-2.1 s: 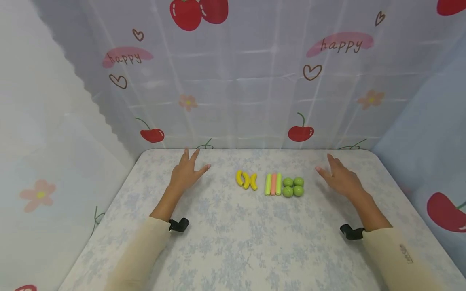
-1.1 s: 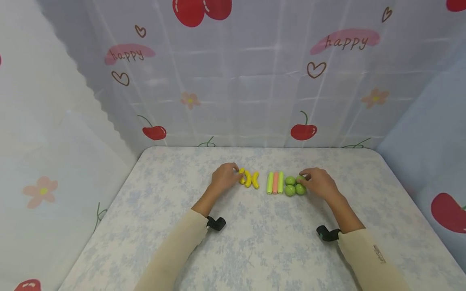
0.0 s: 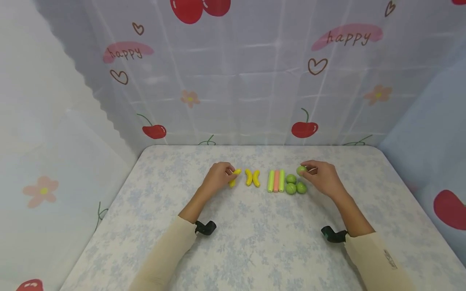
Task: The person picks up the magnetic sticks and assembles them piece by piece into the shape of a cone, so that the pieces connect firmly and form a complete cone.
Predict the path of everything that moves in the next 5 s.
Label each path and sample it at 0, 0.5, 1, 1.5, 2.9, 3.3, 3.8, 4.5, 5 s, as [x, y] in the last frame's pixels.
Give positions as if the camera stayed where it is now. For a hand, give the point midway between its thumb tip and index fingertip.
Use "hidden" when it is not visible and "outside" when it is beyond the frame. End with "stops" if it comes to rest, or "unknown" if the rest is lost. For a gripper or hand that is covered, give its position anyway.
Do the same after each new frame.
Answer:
yellow curved magnetic stick: [234, 177] [231, 184] [239, 201] [244, 210] [243, 218] [243, 218] [244, 218] [244, 218] [243, 213]
green magnetic ball: [301, 171] [277, 182] [258, 189] [253, 196] [250, 199] [250, 199] [250, 200] [250, 198] [247, 194]
left hand: [239, 174] [237, 182] [246, 198] [251, 206] [251, 207] [250, 207] [251, 207] [250, 206] [248, 202]
right hand: [302, 170] [278, 183] [257, 189] [253, 194] [261, 174] [256, 177] [254, 178] [256, 175] [260, 184]

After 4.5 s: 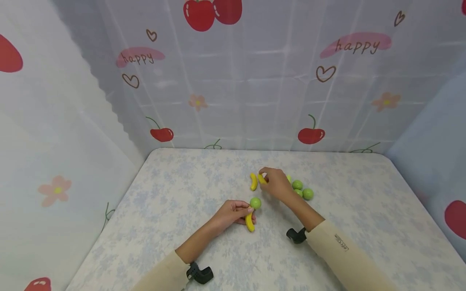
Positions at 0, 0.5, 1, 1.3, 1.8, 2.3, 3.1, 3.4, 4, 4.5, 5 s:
yellow curved magnetic stick: [249, 222] [249, 218] [248, 217] [249, 219] [254, 227] [252, 234] [250, 236] [251, 234] [253, 229] stops
yellow curved magnetic stick: [262, 180] [263, 189] [269, 203] [269, 203] [269, 206] [264, 210] [262, 212] [261, 208] [257, 202] stops
green magnetic ball: [256, 203] [252, 198] [252, 198] [253, 199] [252, 208] [249, 215] [247, 218] [246, 216] [245, 213] stops
right hand: [262, 179] [266, 188] [271, 199] [271, 201] [268, 204] [264, 208] [266, 205] [279, 194] [309, 183] [308, 194] [308, 185]

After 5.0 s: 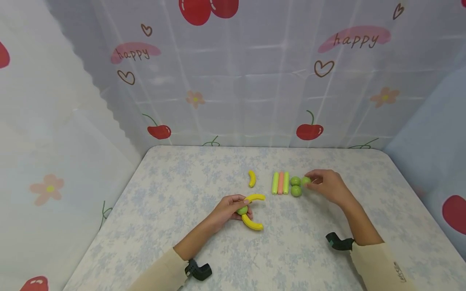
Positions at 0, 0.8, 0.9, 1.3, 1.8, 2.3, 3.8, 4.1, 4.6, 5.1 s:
yellow curved magnetic stick: [251, 225] [251, 222] [251, 222] [251, 223] [253, 225] [260, 231] stops
yellow curved magnetic stick: [255, 197] [254, 195] [254, 195] [254, 195] [255, 197] [254, 203] [243, 213] stops
green magnetic ball: [242, 209] [242, 208] [242, 208] [242, 208] [243, 211] [246, 220] [242, 230] stops
green magnetic ball: [306, 182] [279, 192] [276, 194] [270, 199] [269, 200] [268, 201] [257, 206] stops
right hand: [306, 181] [281, 193] [278, 195] [272, 200] [270, 200] [270, 201] [259, 189] [258, 177] [254, 177] [253, 177]

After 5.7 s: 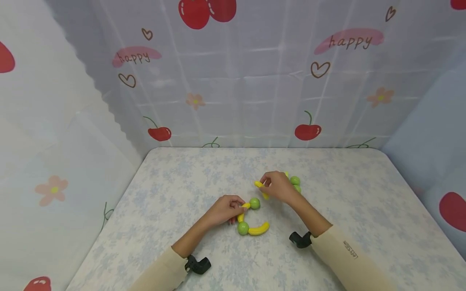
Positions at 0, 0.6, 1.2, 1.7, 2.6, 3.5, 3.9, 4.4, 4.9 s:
yellow curved magnetic stick: [259, 230] [260, 229] [260, 229] [260, 230] [261, 231] [277, 221] [279, 218] stops
yellow curved magnetic stick: [242, 211] [242, 211] [242, 211] [242, 211] [243, 212] [255, 234] [260, 238] stops
yellow curved magnetic stick: [263, 188] [272, 202] [270, 204] [270, 205] [270, 204] [253, 204] [251, 210] stops
green magnetic ball: [243, 228] [244, 228] [243, 228] [243, 228] [245, 229] [273, 236] [276, 234] stops
green magnetic ball: [255, 204] [254, 203] [254, 203] [254, 203] [254, 205] [246, 218] [247, 225] stops
left hand: [249, 208] [249, 207] [249, 207] [248, 203] [269, 200] [256, 206] [255, 212] stops
right hand: [262, 188] [270, 201] [267, 204] [272, 204] [260, 232] [271, 223] [274, 221] [274, 220] [285, 199]

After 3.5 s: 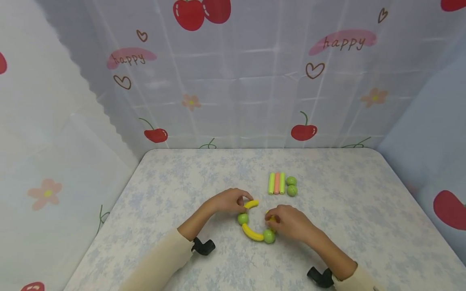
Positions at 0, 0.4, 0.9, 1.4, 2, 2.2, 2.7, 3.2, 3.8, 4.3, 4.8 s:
green magnetic ball: [243, 218] [243, 226] stops
green magnetic ball: [292, 191] [292, 191] [292, 191] [292, 191] [291, 190] [292, 190] [293, 197] [282, 200] [264, 205] [262, 207] [262, 208]
right hand: [268, 223] [270, 221] [271, 220] [281, 199] [292, 190] [292, 192] [291, 197] [281, 200] [264, 205] [262, 208] [274, 214]

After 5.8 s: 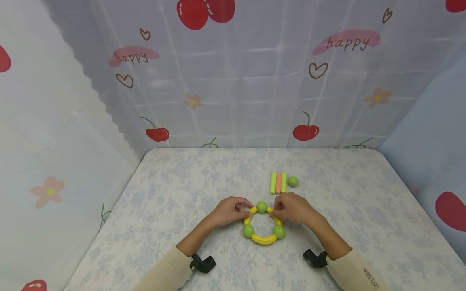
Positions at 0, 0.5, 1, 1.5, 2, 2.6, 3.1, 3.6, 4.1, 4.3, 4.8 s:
light green straight magnetic stick: [283, 183] [283, 183] [284, 182] [284, 183] [285, 195] [286, 200] [287, 199] [279, 195] [272, 190] [268, 190] [264, 195]
right hand: [276, 215] [284, 196] [289, 194] [289, 193] [291, 205] [288, 207] [291, 206] [282, 201] [273, 197] [270, 198] [266, 203]

